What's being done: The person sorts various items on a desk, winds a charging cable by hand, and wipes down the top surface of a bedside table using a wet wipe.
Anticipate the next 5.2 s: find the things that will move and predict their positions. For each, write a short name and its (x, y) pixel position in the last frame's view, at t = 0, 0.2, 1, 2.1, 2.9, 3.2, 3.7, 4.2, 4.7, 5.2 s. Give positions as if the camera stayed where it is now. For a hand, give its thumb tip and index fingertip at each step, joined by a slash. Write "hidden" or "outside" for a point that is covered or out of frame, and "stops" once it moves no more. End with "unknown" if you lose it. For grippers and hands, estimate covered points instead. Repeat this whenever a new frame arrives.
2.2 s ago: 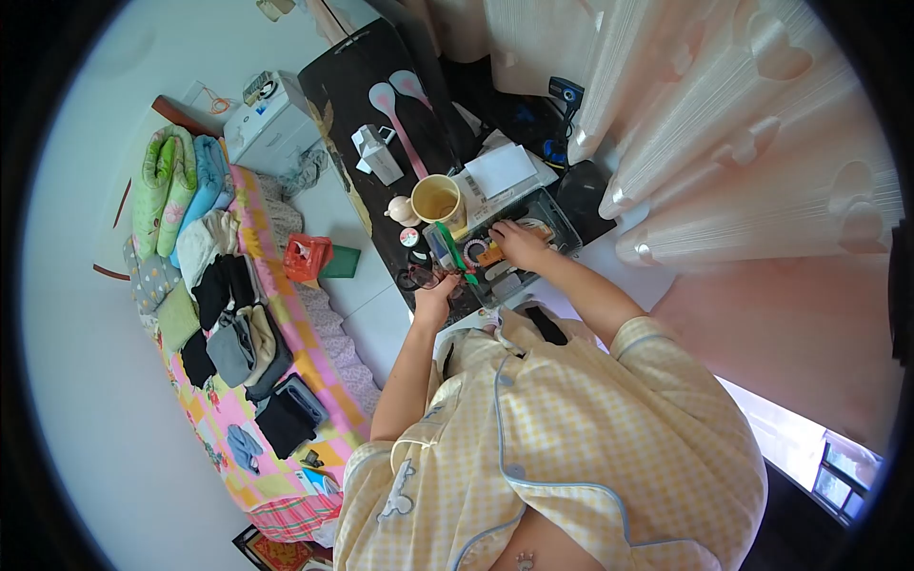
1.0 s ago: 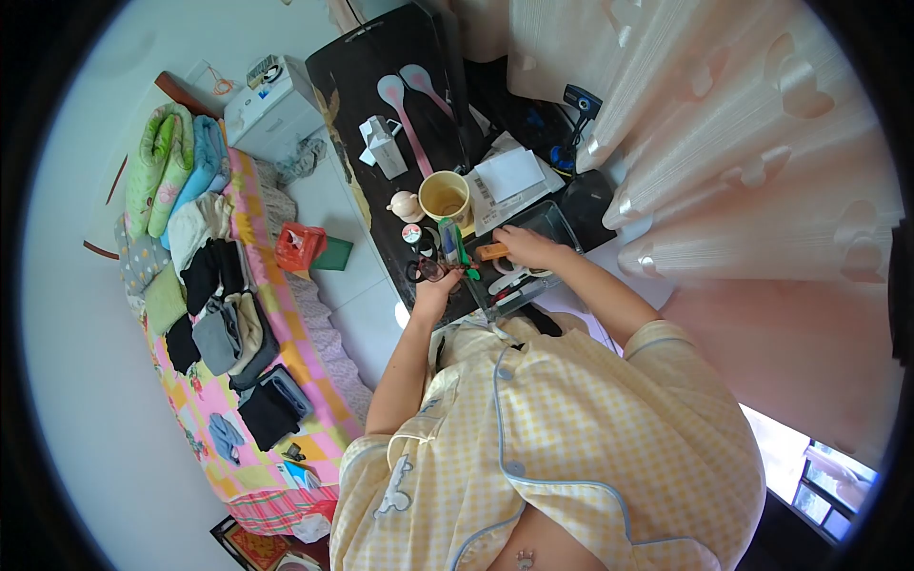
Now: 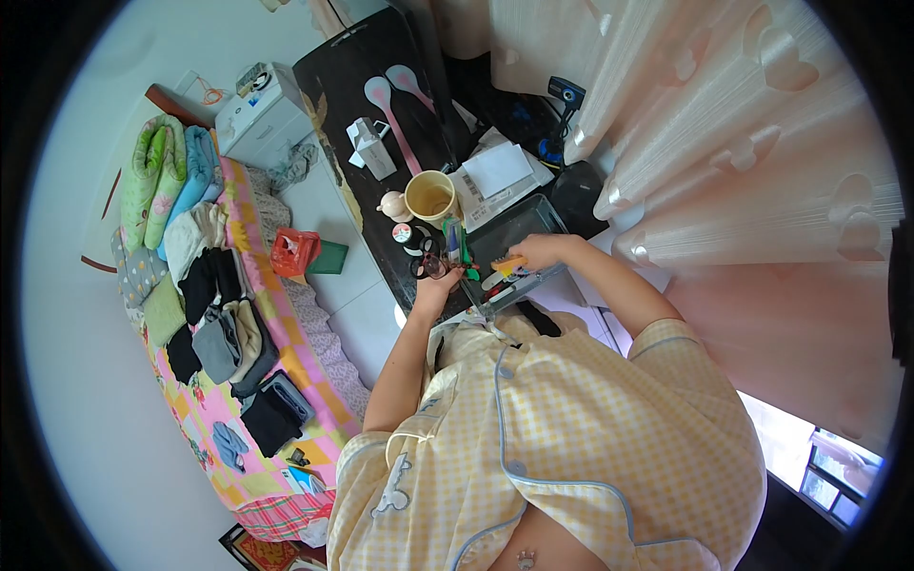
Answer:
bunch of dark-handled scissors: (431, 264) (429, 264) (435, 265) (454, 253) (439, 268) (443, 264) (456, 255) (431, 262) stops
green plastic tool: (460, 246) (458, 246) (459, 242) (531, 197) (486, 236) (480, 246) (483, 243) (483, 243) (483, 243) (477, 247)
glue stick: (451, 238) (450, 238) (456, 243) (476, 230) (458, 240) (464, 241) (518, 206) (485, 266) stops
wooden comb: (508, 264) (506, 274) (488, 244) (507, 224) stops
left hand: (458, 266)/(464, 264) (458, 271)/(463, 266) (461, 272)/(466, 266) (477, 259)/(478, 248) (462, 272)/(468, 263) (468, 270)/(472, 259) (481, 268)/(481, 267) (457, 270)/(453, 271) stops
right hand: (524, 272)/(519, 265) (526, 283)/(515, 272) (509, 245)/(506, 235) (535, 200)/(531, 191) (494, 261)/(487, 254) (491, 244)/(482, 237) (527, 189)/(523, 184) (503, 257)/(495, 252) (503, 265)/(504, 262) (492, 246)/(488, 238)

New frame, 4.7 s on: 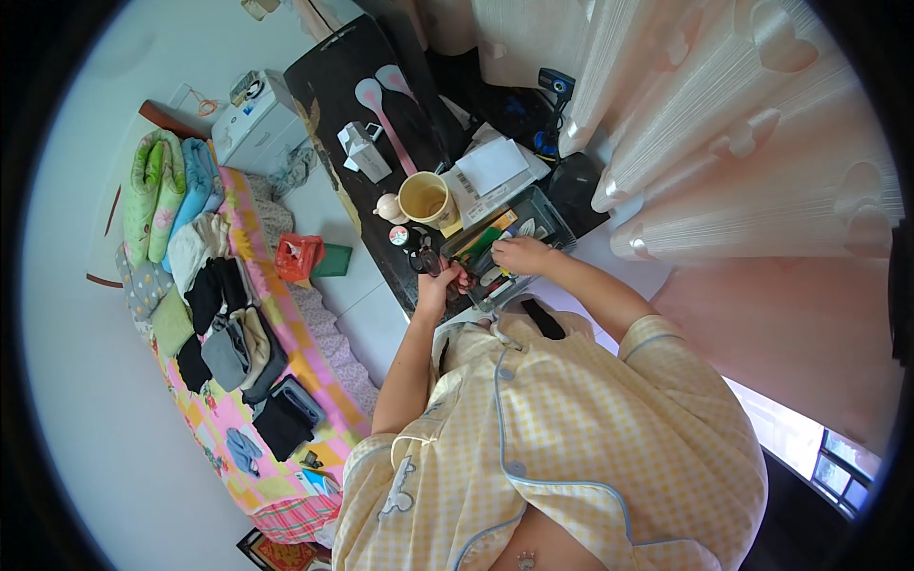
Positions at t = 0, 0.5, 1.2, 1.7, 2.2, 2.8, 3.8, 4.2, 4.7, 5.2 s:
green plastic tool: (483, 243) (475, 246) (491, 269) (492, 251) (490, 259) (469, 248) (479, 241) (479, 241) (469, 250) (468, 248)
right hand: (503, 262)/(504, 259) (491, 244)/(486, 236) (510, 261)/(496, 256) (514, 244)/(507, 237) (506, 244)/(504, 240) (485, 251)/(481, 232) (531, 218)/(531, 213) (516, 224)/(519, 215) (484, 260)/(479, 239) (484, 257)/(477, 231)

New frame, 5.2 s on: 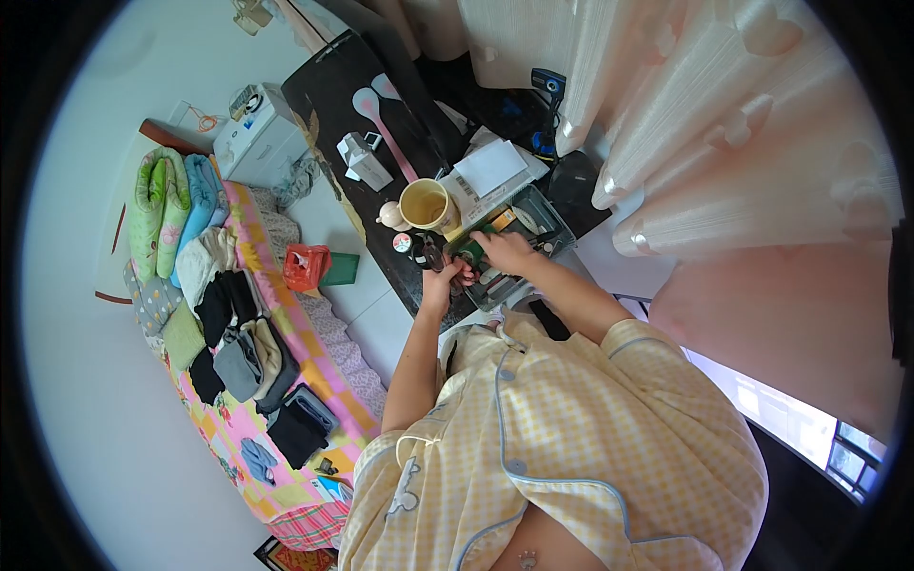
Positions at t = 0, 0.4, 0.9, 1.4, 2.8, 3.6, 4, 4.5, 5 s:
bunch of dark-handled scissors: (434, 257) (457, 251) (499, 236) (506, 237) (489, 242) (494, 238) (503, 239) stops
hex key set in yellow holder: (507, 267) (507, 267) (507, 267) (507, 267) (504, 259) (517, 236) (550, 201) (571, 208) (575, 208)
black pen: hidden hidden hidden hidden hidden (531, 227) (555, 220) (565, 230) (566, 227)
left hand: (459, 264)/(456, 265) (480, 262)/(476, 264) (491, 252)/(478, 236) (498, 261)/(488, 238) (481, 254)/(470, 246) (485, 263)/(476, 241) (527, 264)/(528, 259) (531, 258)/(525, 245) (509, 267)/(502, 255)
right hand: (487, 259)/(480, 234) (482, 249)/(470, 241) (529, 240)/(522, 229) (532, 253)/(533, 236) (517, 262)/(508, 242) (525, 239)/(524, 232) (557, 203)/(549, 197) (568, 212)/(568, 204) (571, 210)/(571, 201)

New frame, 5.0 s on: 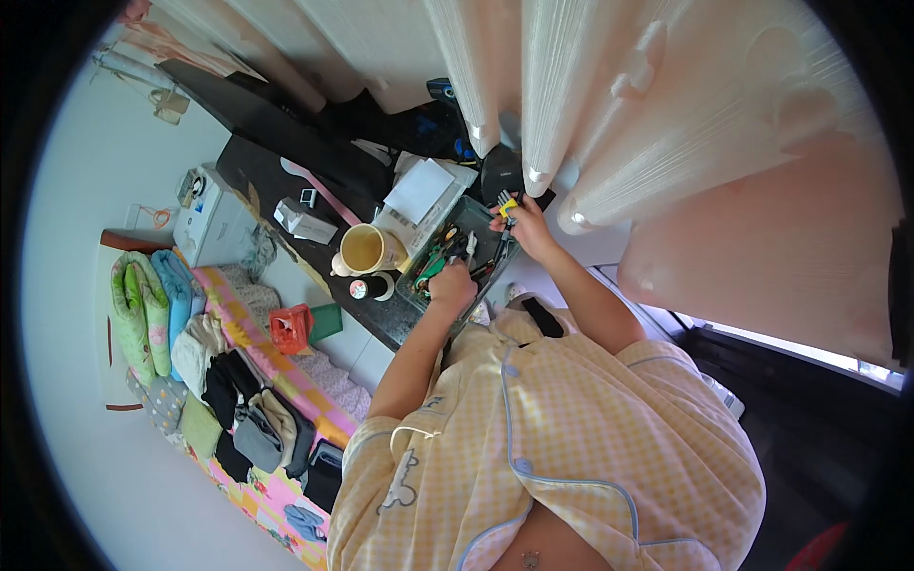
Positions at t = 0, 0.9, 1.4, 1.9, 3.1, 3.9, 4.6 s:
hex key set in yellow holder: (507, 206) (509, 206) (505, 207) (493, 219) hidden hidden hidden
black pen: (508, 226) (509, 239) (508, 234) (494, 208) hidden hidden hidden
white nail file: hidden hidden (487, 271) (450, 243) (485, 207) stops
left hand: (467, 281)/(457, 270) (479, 287)/(474, 273) (468, 286)/(464, 278) (455, 268)/(449, 259) (465, 308)/(458, 297) (468, 299)/(461, 289) (471, 302)/(466, 291)
right hand: (507, 207)/(506, 198) (508, 210)/(505, 197) (502, 214)/(496, 199) (484, 232)/(479, 214) (469, 214)/(477, 226) (472, 213)/(480, 226) (474, 221)/(470, 219)

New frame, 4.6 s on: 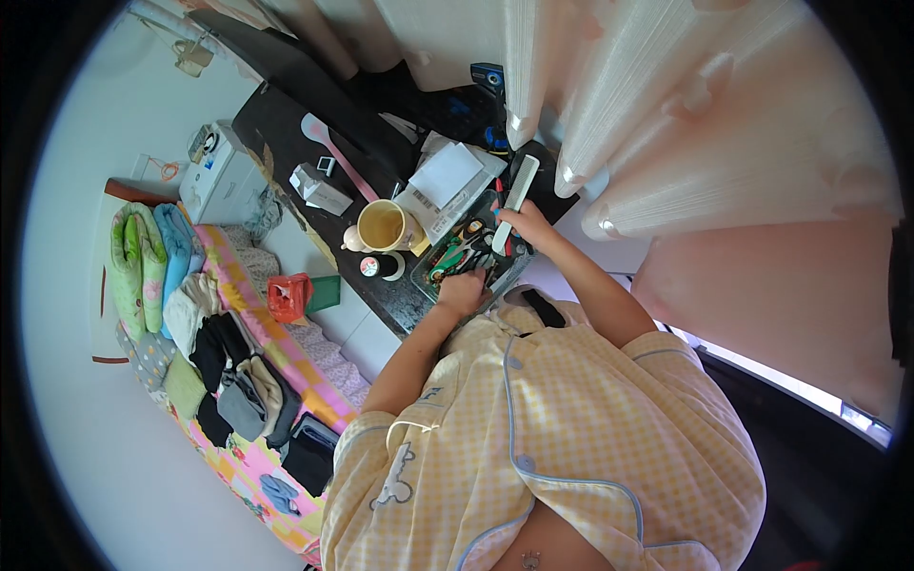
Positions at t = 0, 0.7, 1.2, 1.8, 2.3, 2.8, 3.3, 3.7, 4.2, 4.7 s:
pink coil hair tie: hidden hidden hidden hidden hidden (420, 340) (424, 332) (427, 326) (445, 290) (492, 235)
white nail file: (516, 203) (517, 201) (519, 200) (539, 201) (492, 195) (474, 298) (474, 298) hidden hidden hidden
red pen: (500, 193) (503, 191) (505, 190) (532, 185) hidden hidden hidden hidden hidden hidden
left hand: (482, 294)/(478, 282) (485, 290)/(485, 286) (481, 296)/(481, 294) (495, 219)/(492, 212) (486, 295)/(487, 284) (441, 308)/(431, 306) (446, 299)/(433, 298) (438, 281)/(432, 285) (432, 254)/(438, 256) (483, 287)/(474, 279)
right hand: (499, 213)/(494, 211) (502, 211)/(497, 212) (502, 210)/(498, 214) (520, 204)/(518, 203) (490, 215)/(494, 195) (492, 276)/(484, 273) (488, 279)/(481, 277) (479, 271)/(468, 269) (461, 268)/(454, 265) (507, 219)/(504, 213)

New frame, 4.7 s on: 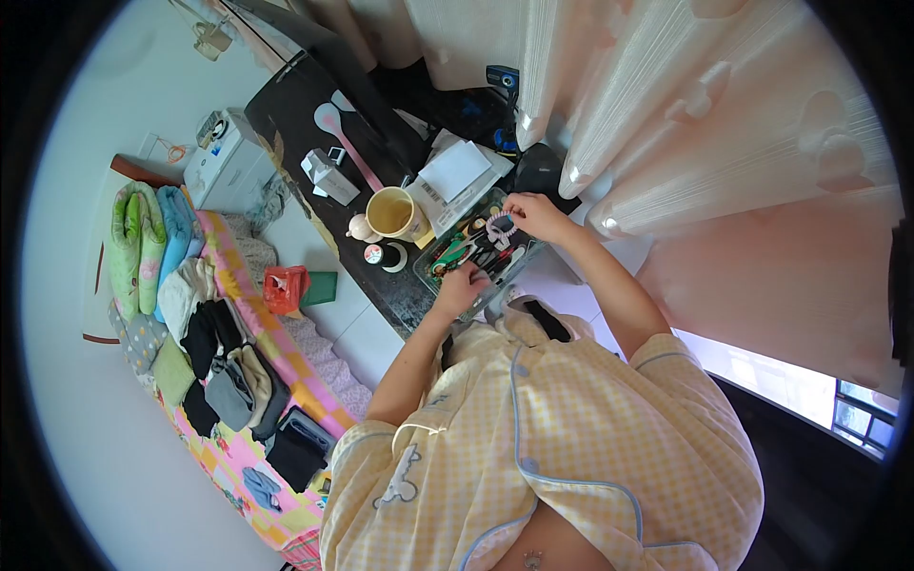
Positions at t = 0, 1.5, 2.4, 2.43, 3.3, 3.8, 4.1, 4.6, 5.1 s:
black thread spool: (384, 256) (396, 285) (486, 216) (483, 215) (501, 220) stops
pink coil hair tie: (500, 226) (459, 271) hidden hidden hidden hidden hidden hidden hidden
left hand: (485, 282)/(477, 274) (407, 298)/(369, 287) (493, 219)/(471, 208) (492, 219)/(470, 208) (510, 226)/(493, 203) (509, 218)/(486, 201) (504, 204)/(482, 199) (496, 220)/(487, 195) (488, 238)/(487, 222)
right hand: (512, 216)/(509, 210) (546, 218)/(544, 211) (513, 251)/(512, 246) (511, 252)/(510, 245) (510, 267)/(513, 260) (511, 262)/(517, 258) (521, 246)/(527, 241) (522, 240)/(522, 219) (506, 246)/(522, 221)

